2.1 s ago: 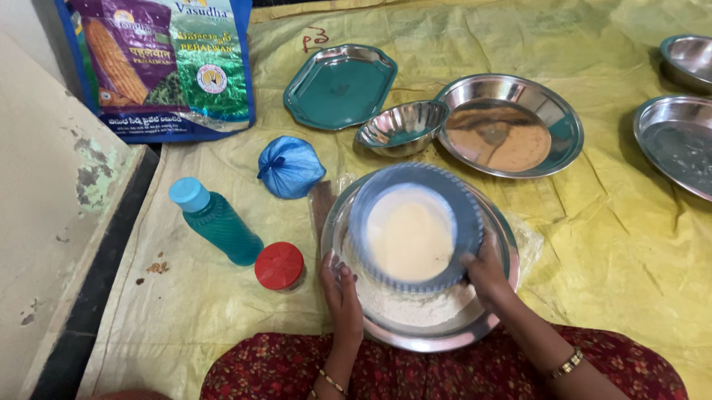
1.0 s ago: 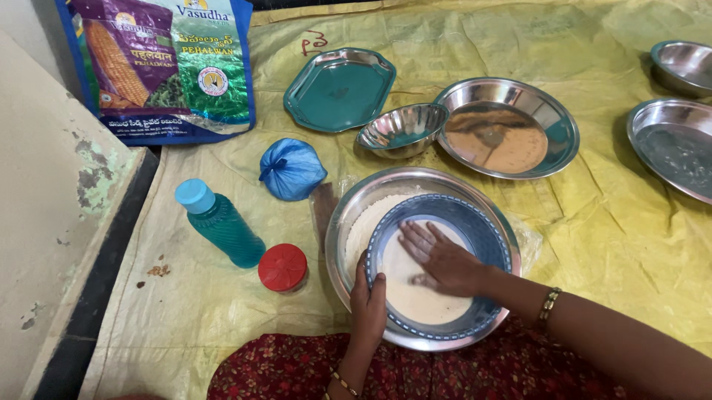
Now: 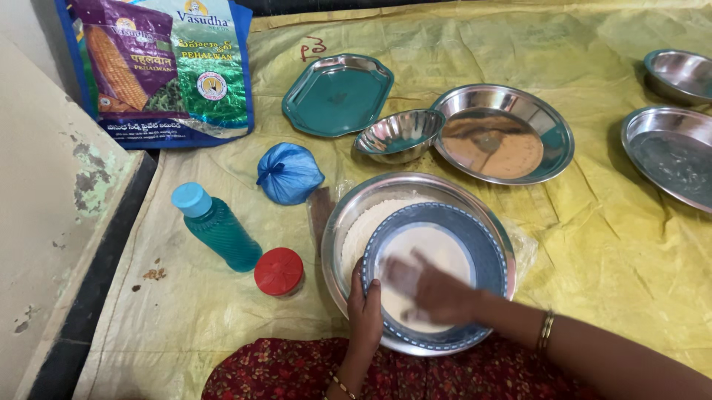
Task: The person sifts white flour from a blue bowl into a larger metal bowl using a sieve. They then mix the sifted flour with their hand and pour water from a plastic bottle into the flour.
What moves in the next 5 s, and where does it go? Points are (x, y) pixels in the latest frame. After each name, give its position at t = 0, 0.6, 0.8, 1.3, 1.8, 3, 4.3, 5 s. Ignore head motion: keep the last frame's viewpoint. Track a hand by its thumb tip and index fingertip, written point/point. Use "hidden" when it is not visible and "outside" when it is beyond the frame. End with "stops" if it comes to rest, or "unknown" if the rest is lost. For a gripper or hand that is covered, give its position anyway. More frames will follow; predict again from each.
blue round sieve: (435, 276) (434, 275) (426, 237) (405, 256) (431, 284) (413, 275) (418, 278) (412, 269)
left hand: (375, 279)/(363, 258) (367, 268)/(360, 251) (348, 267)/(338, 249) (357, 272)/(344, 257) (373, 278)/(366, 264) (349, 272)/(355, 266) (361, 276)/(361, 266) (346, 270)/(359, 269)
right hand: (403, 310)/(383, 265) (458, 216)/(460, 205) (478, 214)/(481, 211) (416, 267)/(429, 221) (398, 309)/(386, 263) (394, 321)/(389, 318) (395, 315)/(386, 273) (411, 313)/(398, 310)

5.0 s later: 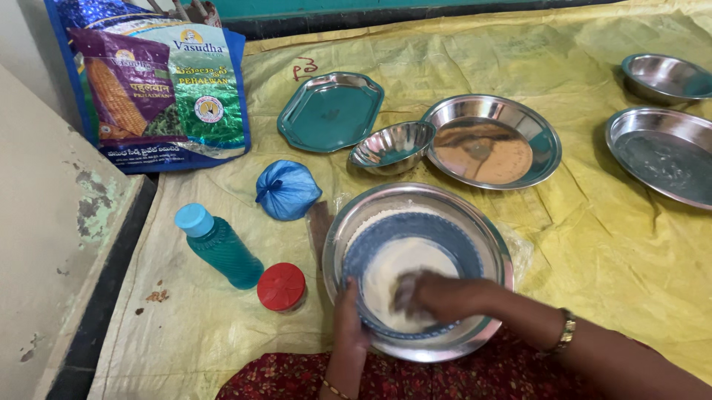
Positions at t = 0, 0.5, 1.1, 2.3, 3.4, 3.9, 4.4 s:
blue round sieve: (412, 276) (425, 276) (428, 286) (409, 280) (431, 304) (424, 295) (427, 296)
left hand: (347, 279)/(360, 278) (360, 278)/(352, 268) (372, 286)/(361, 277) (350, 287)/(348, 278) (367, 281)/(366, 271) (362, 283)/(362, 268) (370, 281)/(364, 267)
right hand: (413, 319)/(400, 317) (441, 244)/(430, 228) (398, 319)/(381, 276) (391, 325)/(384, 283) (403, 360)/(376, 321) (397, 319)/(382, 279) (388, 318)/(377, 275)

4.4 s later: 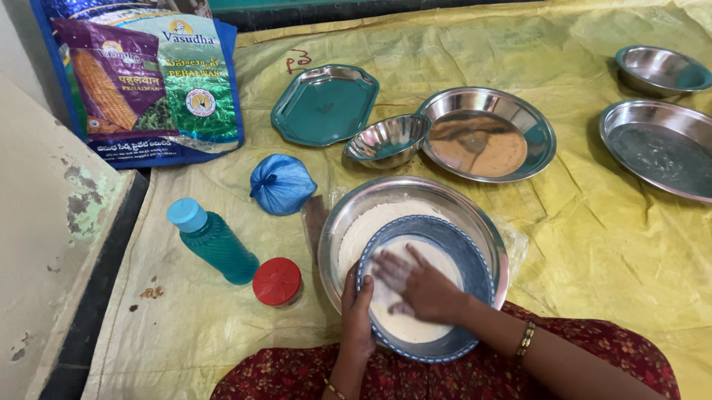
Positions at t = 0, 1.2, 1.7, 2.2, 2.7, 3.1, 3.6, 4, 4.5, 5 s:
blue round sieve: (425, 289) (428, 280) (430, 288) (422, 281) (425, 283) (421, 282) (425, 282) (417, 277) (411, 277) (407, 274)
left hand: (368, 274)/(362, 260) (368, 277)/(367, 265) (372, 281)/(373, 268) (364, 277)/(362, 262) (366, 278)/(365, 264) (365, 279)/(363, 265) (366, 281)/(366, 265) (359, 283)/(359, 270) (350, 282)/(354, 270) (347, 282)/(352, 269)
right hand: (386, 311)/(375, 268) (414, 282)/(401, 274) (396, 322)/(374, 276) (394, 311)/(377, 270) (396, 323)/(378, 286) (391, 309)/(379, 264) (400, 321)/(378, 283) (395, 307)/(385, 261) (405, 327)/(391, 301) (414, 309)/(408, 278)

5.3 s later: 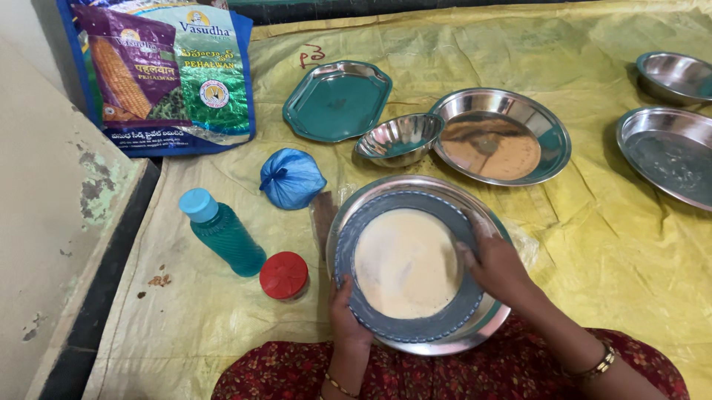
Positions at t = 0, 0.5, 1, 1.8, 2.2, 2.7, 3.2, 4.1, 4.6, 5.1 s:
blue round sieve: (411, 267) (424, 250) (424, 245) (435, 231) (437, 219) (434, 222) (426, 237) (405, 247) (442, 268) (439, 268)
left hand: (344, 272)/(350, 255) (327, 270)/(337, 245) (330, 266)/(342, 248) (334, 268)/(343, 253) (333, 268)/(343, 253) (326, 270)/(339, 254) (329, 271)/(342, 254) (378, 280)/(352, 269) (394, 283)/(376, 263) (399, 287)/(380, 259)
right hand: (461, 247)/(470, 212) (478, 253)/(489, 230) (478, 247)/(489, 219) (482, 259)/(493, 238) (479, 255)/(491, 237) (477, 257)/(488, 239) (471, 257)/(487, 230) (458, 253)/(493, 217) (405, 302)/(388, 262) (400, 281)/(397, 240)

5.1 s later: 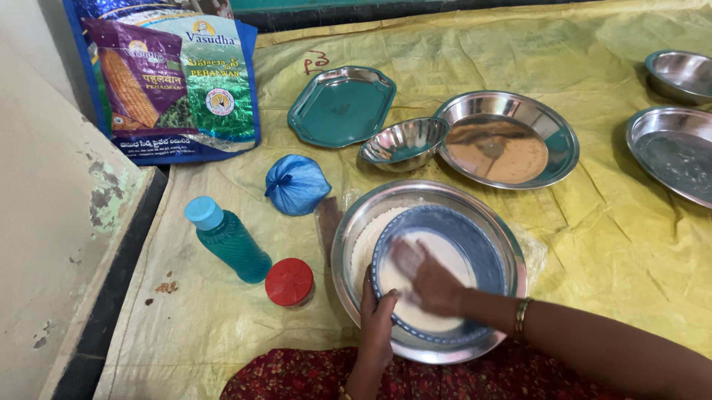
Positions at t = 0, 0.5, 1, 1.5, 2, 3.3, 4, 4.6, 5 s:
blue round sieve: (438, 274) (440, 277) (433, 275) (430, 273) (428, 275) (376, 249) (373, 285) (477, 374) (445, 340)
small clear plastic bag: (535, 252) (535, 252) (535, 252) (535, 252) (535, 252) (523, 250) (546, 197) (411, 252) (367, 248)
left hand: (397, 294)/(380, 265) (392, 293)/(375, 269) (380, 288)/(364, 265) (378, 286)/(364, 265) (373, 279)/(362, 260) (334, 275)/(311, 270) (315, 291)/(314, 279) (406, 335)/(407, 307) (377, 310)/(360, 258)
right hand: (400, 287)/(397, 246) (408, 307)/(387, 269) (396, 306)/(383, 267) (396, 300)/(383, 255) (396, 280)/(385, 256) (530, 255)/(537, 249) (566, 195)/(592, 176) (423, 245)/(412, 240) (494, 236)/(451, 230)

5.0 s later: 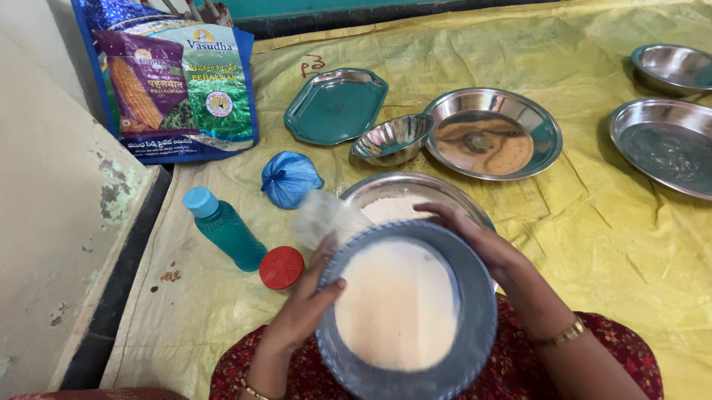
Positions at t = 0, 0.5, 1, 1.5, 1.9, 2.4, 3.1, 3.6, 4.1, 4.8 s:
blue round sieve: (407, 309) (432, 302) (396, 345) (446, 252) (417, 178) (359, 172) (316, 195) (285, 193) (252, 190) (306, 209)
small clear plastic bag: (328, 220) (301, 254) (373, 237) (342, 234) (341, 241) (322, 257) (316, 264) (307, 269) (300, 273) (302, 285)
left hand: (344, 281)/(333, 237) (292, 221)/(288, 223) (339, 243)/(367, 217) (317, 239)/(333, 210) (334, 238)/(330, 203) (324, 250)/(304, 209) (323, 250)/(298, 217) (315, 253)/(288, 216) (308, 257)/(279, 218) (311, 261)/(283, 236)
right hand: (450, 213)/(419, 213) (484, 247)/(473, 223) (402, 296)/(368, 253) (513, 201)/(494, 182) (480, 159)/(481, 133) (401, 156)/(414, 117) (340, 197)/(336, 150) (309, 213)/(296, 166) (279, 230)/(253, 186) (342, 207)/(342, 169)

